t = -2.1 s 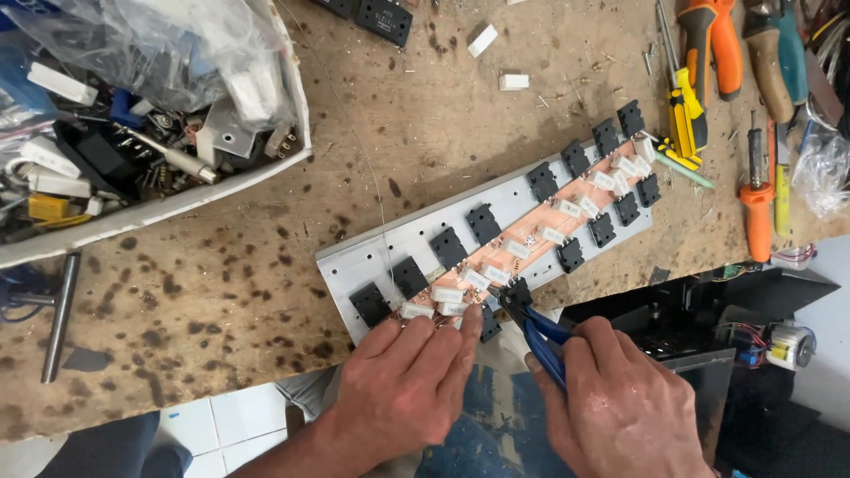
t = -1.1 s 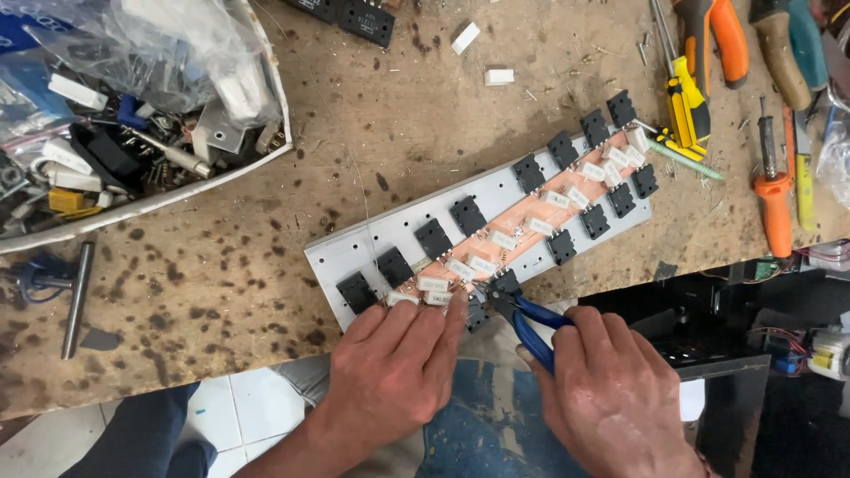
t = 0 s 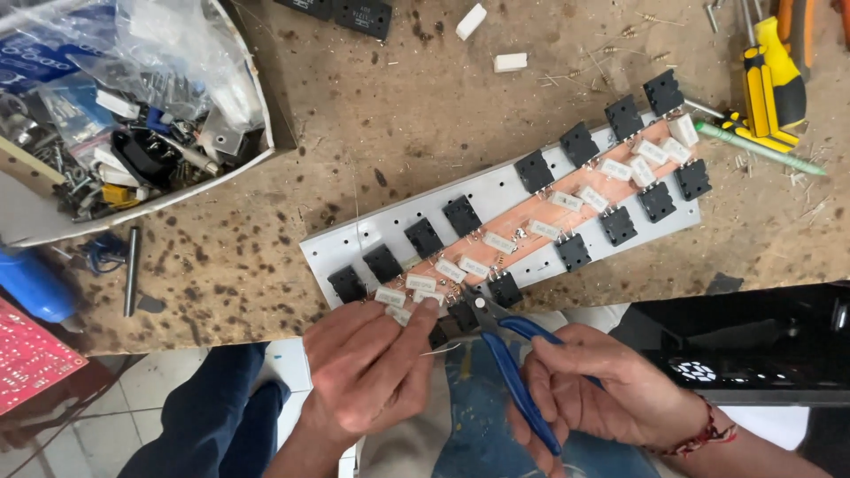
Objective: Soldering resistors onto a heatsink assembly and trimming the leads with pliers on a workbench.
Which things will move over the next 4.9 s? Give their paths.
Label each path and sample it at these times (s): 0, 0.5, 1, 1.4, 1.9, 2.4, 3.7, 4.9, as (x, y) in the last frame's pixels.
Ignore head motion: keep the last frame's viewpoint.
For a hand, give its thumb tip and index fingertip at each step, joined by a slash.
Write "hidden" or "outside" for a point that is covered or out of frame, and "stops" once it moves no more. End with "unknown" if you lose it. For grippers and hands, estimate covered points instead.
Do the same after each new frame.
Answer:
blue-handled cutting pliers: (503, 341) (516, 336) (514, 330) (521, 326) (647, 354) (753, 251) stops
left hand: (415, 315)/(436, 306) (444, 287)/(466, 283) (468, 281)/(475, 280) (478, 282)/(478, 294) (393, 319)/(393, 272) (427, 331)/(447, 316) (295, 270)/(283, 234) (276, 330)/(259, 275)
right hand: (535, 337)/(556, 417) (539, 334)/(560, 406) (540, 317)/(574, 388) (535, 308)/(571, 374) (660, 375)/(659, 397) (732, 282)/(764, 238) (586, 331)/(582, 332) (602, 86)/(584, 79)

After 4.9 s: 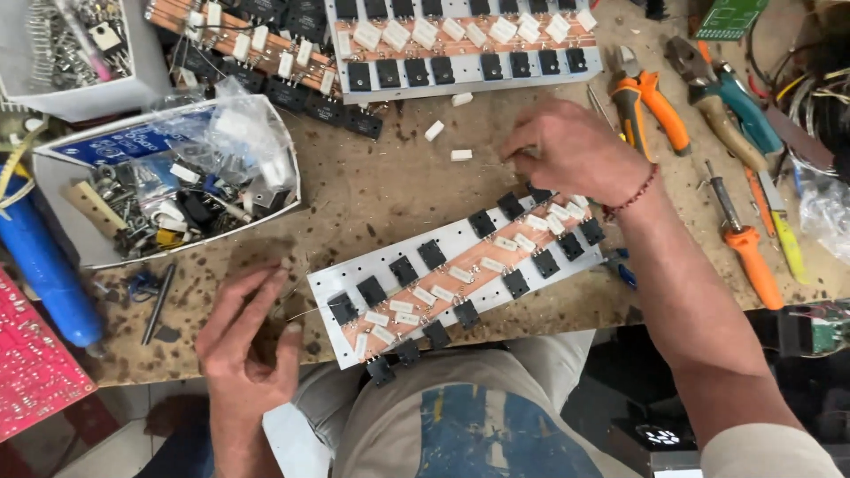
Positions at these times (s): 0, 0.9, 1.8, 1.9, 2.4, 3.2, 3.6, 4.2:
small resistor with wire leads: hidden hidden hidden (536, 95) (453, 385) (438, 384) (449, 387) (448, 407)
left hand: (286, 323)/(280, 276) (285, 324)/(283, 276) (282, 320)/(277, 279) (278, 319)/(271, 280) (451, 399)/(451, 392) (424, 399)/(418, 385) (437, 398)/(436, 381) (439, 414)/(440, 402)
right hand: (513, 163)/(503, 160) (515, 162)/(529, 166) (533, 134)/(534, 114) (546, 133)/(532, 116) (477, 389)/(459, 388) (454, 380)/(441, 381) (461, 383)/(448, 386) (459, 401)/(447, 405)

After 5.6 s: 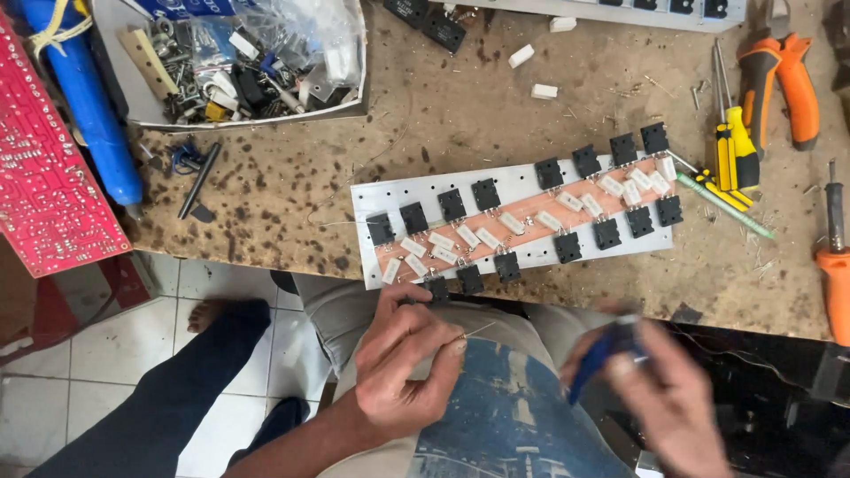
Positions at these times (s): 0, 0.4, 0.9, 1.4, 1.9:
blue-handled cutting pliers: (608, 348) (518, 352) (498, 357) (493, 359) (491, 362)
small resistor with wire leads: (466, 336) (459, 332) (450, 323) (458, 328) (456, 329)
left hand: (457, 341)/(460, 334) (452, 345)/(449, 320) (442, 340)/(435, 317) (450, 348)/(442, 324) (450, 348)/(440, 325)
right hand: (629, 367)/(608, 348) (515, 376)/(494, 333) (496, 377)/(480, 321) (494, 381)/(475, 336) (491, 382)/(474, 324)

